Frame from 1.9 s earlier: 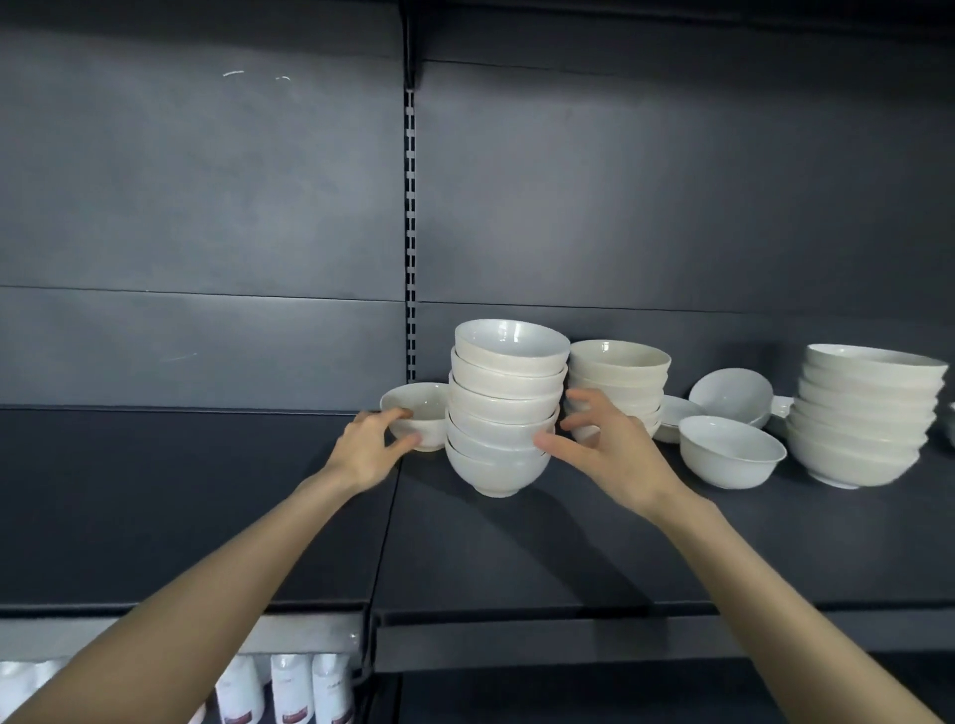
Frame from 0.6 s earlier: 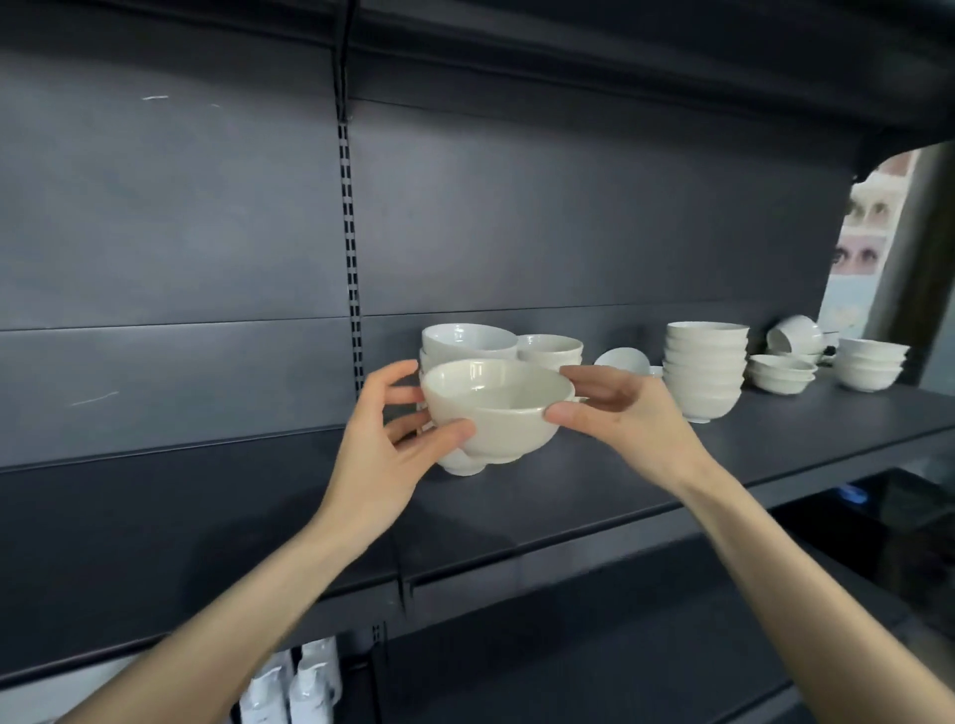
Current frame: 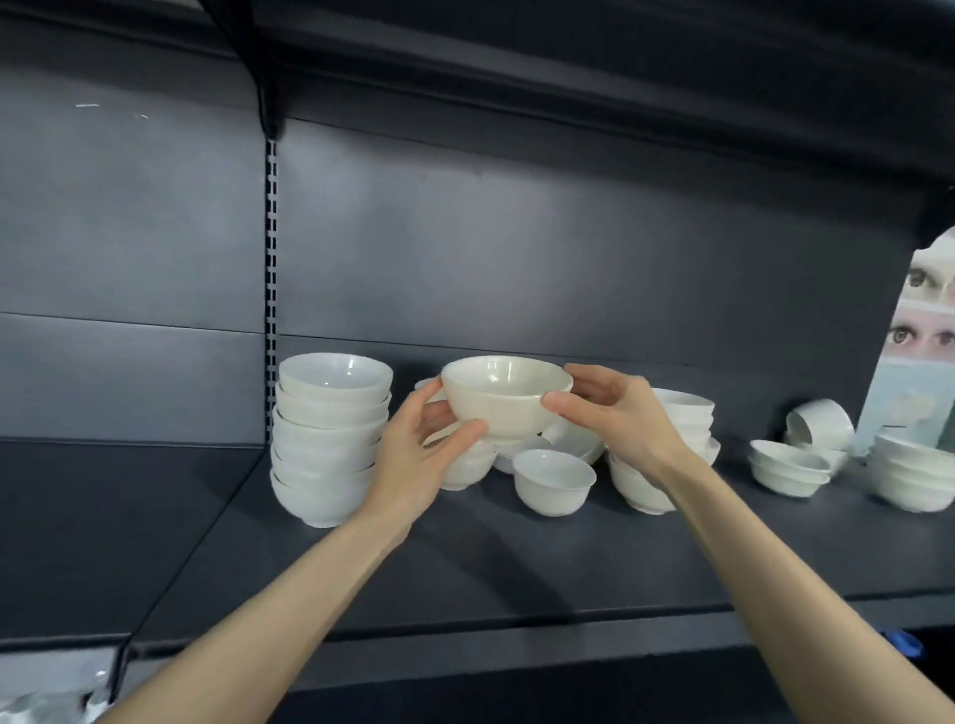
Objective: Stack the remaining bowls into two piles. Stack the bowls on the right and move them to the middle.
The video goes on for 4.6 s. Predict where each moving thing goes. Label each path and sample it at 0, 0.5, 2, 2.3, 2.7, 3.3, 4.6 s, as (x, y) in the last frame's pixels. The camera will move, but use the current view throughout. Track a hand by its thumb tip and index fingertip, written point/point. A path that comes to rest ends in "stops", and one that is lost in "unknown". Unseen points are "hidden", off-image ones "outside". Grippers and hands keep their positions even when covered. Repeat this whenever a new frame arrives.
cream ceramic bowl: (506, 394) (487, 356) (461, 382) (458, 383) (456, 383) (430, 377) (425, 374)
stack of cream bowls: (464, 461) (464, 461) (464, 461) (464, 461) (461, 435) (434, 430) (422, 431)
left hand: (483, 420)/(457, 375) (477, 377)/(448, 339) (492, 424)/(432, 386) (492, 441)/(427, 391) (475, 444)/(429, 400) (439, 438)/(417, 418) (531, 469)/(527, 457)
right hand: (544, 400)/(550, 381) (522, 362)/(522, 345) (493, 385)/(497, 373) (492, 385)/(492, 369) (490, 399)/(493, 368) (473, 398)/(470, 367) (570, 491)/(576, 459)

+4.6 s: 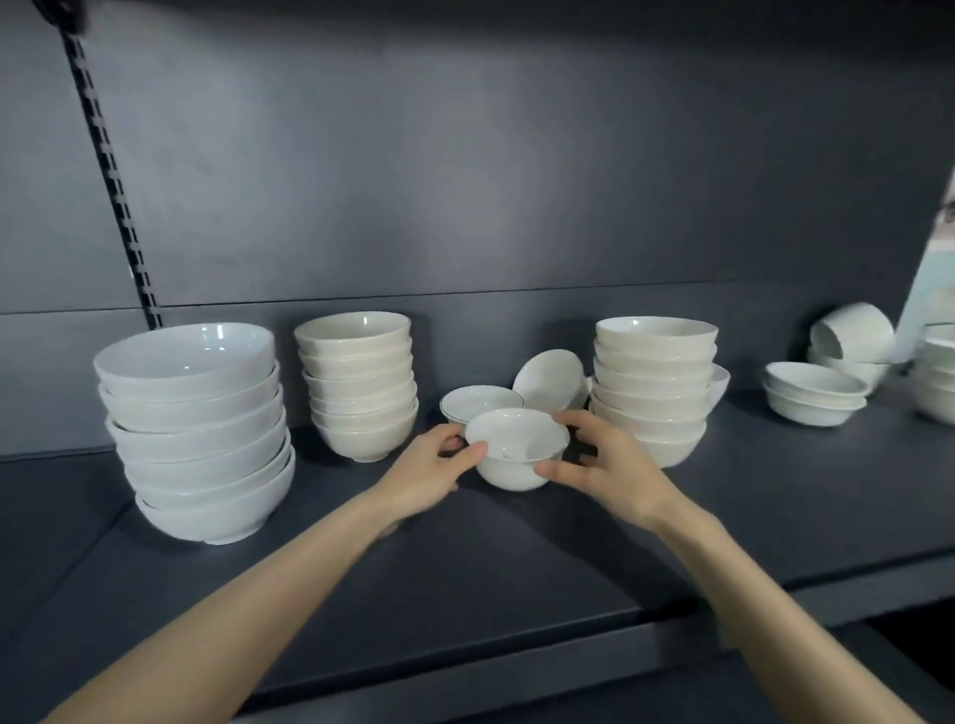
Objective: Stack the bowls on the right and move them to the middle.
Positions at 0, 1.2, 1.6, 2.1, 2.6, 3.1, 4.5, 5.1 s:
white flared bowl: (516, 448) (824, 504) (948, 452) (857, 349) (823, 354) (914, 303) outside outside
left hand: (484, 440)/(480, 425) (819, 545)/(786, 477) outside/(913, 441) (854, 371)/(828, 340) (828, 371)/(802, 344) (923, 324)/(903, 291) outside outside/(917, 329)
right hand: (531, 466)/(543, 420) (920, 548)/(877, 472) outside (917, 358)/(904, 322) (883, 360)/(870, 333) outside outside outside

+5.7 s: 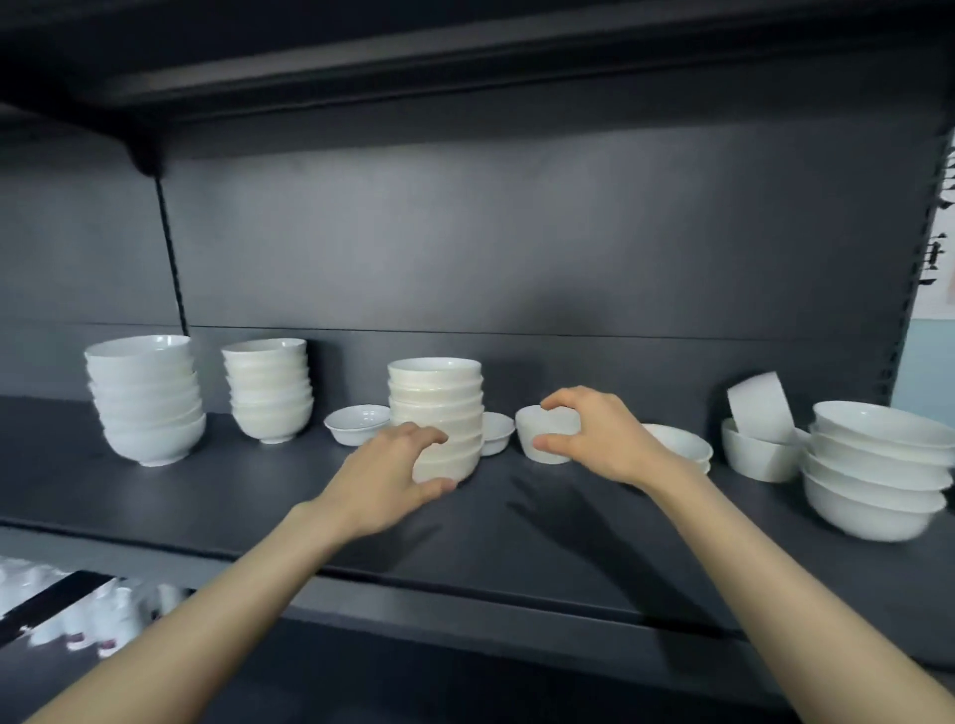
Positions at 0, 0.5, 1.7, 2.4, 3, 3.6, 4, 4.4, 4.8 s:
stack of six cream bowls: (437, 415) (439, 423) (263, 418) (221, 412) (221, 412) (221, 412) (221, 412) (221, 412) hidden
white flared bowl: hidden (389, 405) (389, 405) (389, 405) (389, 405) (402, 406) (416, 380) (547, 386) (794, 395)
left hand: (456, 476)/(449, 430) (410, 484)/(399, 425) (224, 467)/(232, 433) (233, 481)/(223, 480) (397, 440)/(394, 419) (395, 420)/(396, 426) (407, 392)/(405, 398) (531, 395)/(531, 382) (754, 409)/(745, 379)
right hand: (533, 435)/(536, 402) (429, 434)/(467, 390) (233, 426)/(294, 384) (295, 416)/(330, 393) (416, 399)/(435, 379) (418, 402)/(425, 388) (437, 375)/(444, 365) (579, 388)/(599, 374) (838, 404)/(862, 377)

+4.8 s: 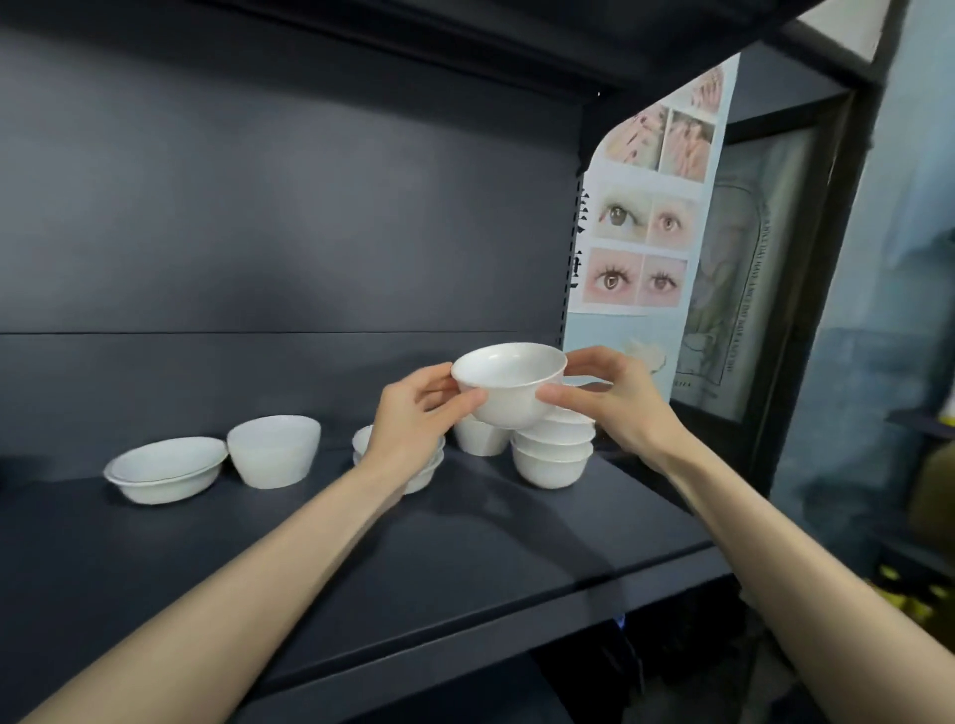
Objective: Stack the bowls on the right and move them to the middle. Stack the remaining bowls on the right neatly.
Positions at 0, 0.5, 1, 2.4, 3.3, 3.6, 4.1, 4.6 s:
white flared bowl: (509, 384) (584, 360) (565, 387) stops
left hand: (479, 400)/(471, 371) (561, 370)/(550, 343) (546, 393)/(526, 373) (565, 419)/(558, 384) (553, 434)/(525, 414) (487, 422)/(463, 396) (378, 492)/(342, 445) (396, 500)/(360, 453)
right hand: (538, 387)/(551, 362) (602, 372)/(605, 354) (587, 397)/(590, 386) (583, 398)/(577, 384) (590, 397)/(593, 359) (560, 372)/(553, 342) (426, 416)/(433, 381) (393, 460)/(425, 407)

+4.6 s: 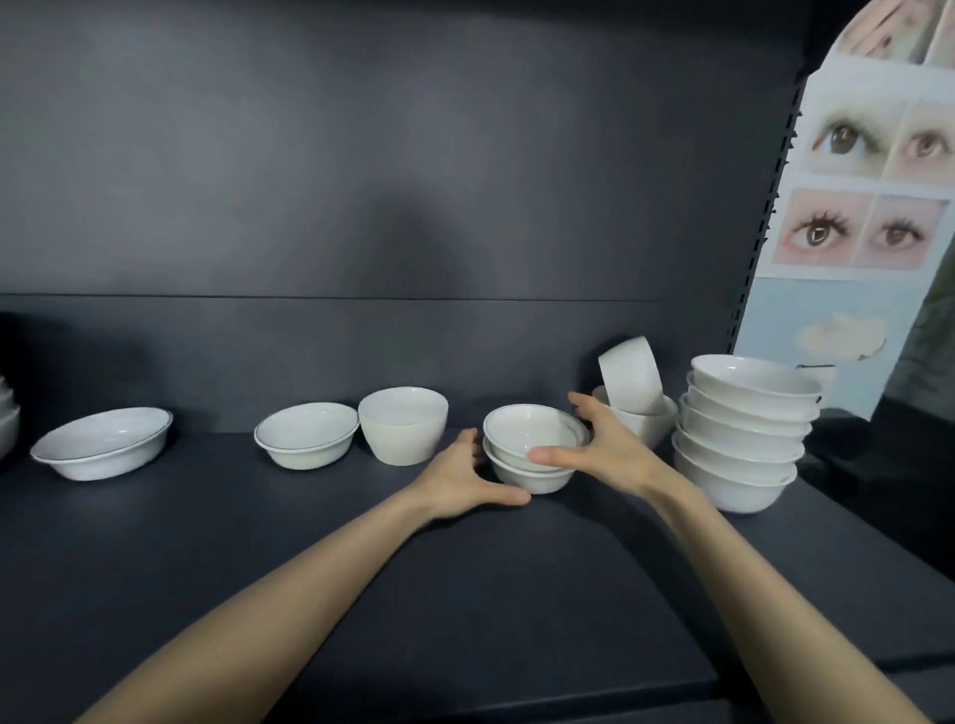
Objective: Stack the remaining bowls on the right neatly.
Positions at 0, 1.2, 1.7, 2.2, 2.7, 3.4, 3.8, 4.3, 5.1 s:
pair of small shallow dishes: (533, 446) (292, 396) (282, 406) (244, 423) (247, 422) (244, 421) (243, 434) stops
shallow dish with dark rim: (101, 443) (101, 443) (101, 443) (101, 443) (101, 443) (101, 443) (128, 434) (138, 430) (254, 390)
small shallow white dish: (306, 434) (306, 434) (298, 459) (260, 471) (256, 472) (255, 472) (244, 473) stops
left hand: (528, 502)/(487, 438) (285, 438)/(275, 394) (271, 452)/(269, 406) (226, 465)/(214, 414) (226, 457)/(215, 405) (209, 449)/(201, 404) (151, 440)/(91, 405) (143, 438)/(98, 427) (226, 419)/(233, 375)
right hand: (527, 457)/(563, 393) (280, 409)/(331, 368) (256, 421)/(332, 363) (224, 431)/(295, 371) (222, 426)/(289, 387) (230, 426)/(285, 384) (225, 432)/(293, 377) (230, 454)/(295, 384) (231, 458)/(277, 392)

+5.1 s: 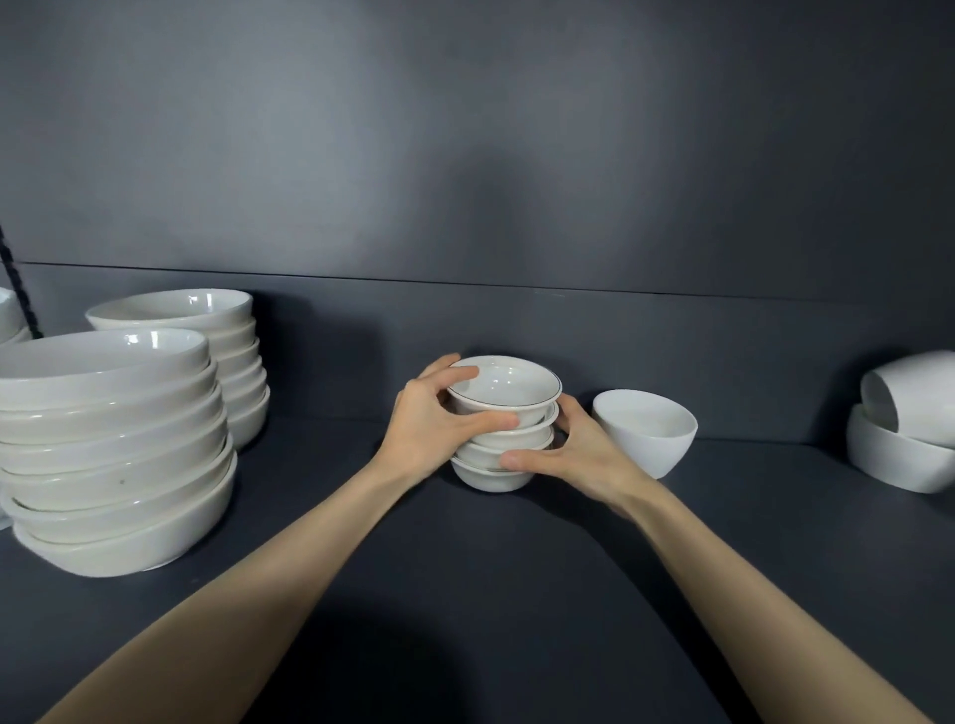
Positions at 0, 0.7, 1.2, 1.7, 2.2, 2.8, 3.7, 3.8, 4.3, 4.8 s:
shallow dish with dark rim: (504, 388) (501, 395) (501, 395) (501, 395) (502, 395) (476, 394) stops
small white cup-shaped bowl: (912, 394) (912, 394) (912, 394) (912, 394) (912, 394) (912, 394) outside (948, 390) (925, 390) (913, 390)
left hand: (523, 424)/(487, 370) (499, 446)/(459, 364) (489, 447)/(466, 392) (507, 433)/(456, 355) (488, 418)/(458, 362) (643, 386)/(630, 352) (847, 440)/(810, 409) (847, 439)/(811, 410) (864, 452)/(815, 414) (899, 461)/(846, 418)
right hand: (501, 462)/(524, 391) (497, 478)/(514, 411) (500, 470)/(518, 407) (505, 463)/(515, 411) (502, 470)/(518, 410) (715, 418)/(722, 389) (925, 380)/outside (923, 379)/outside (943, 391)/(954, 353) (929, 393)/(934, 355)

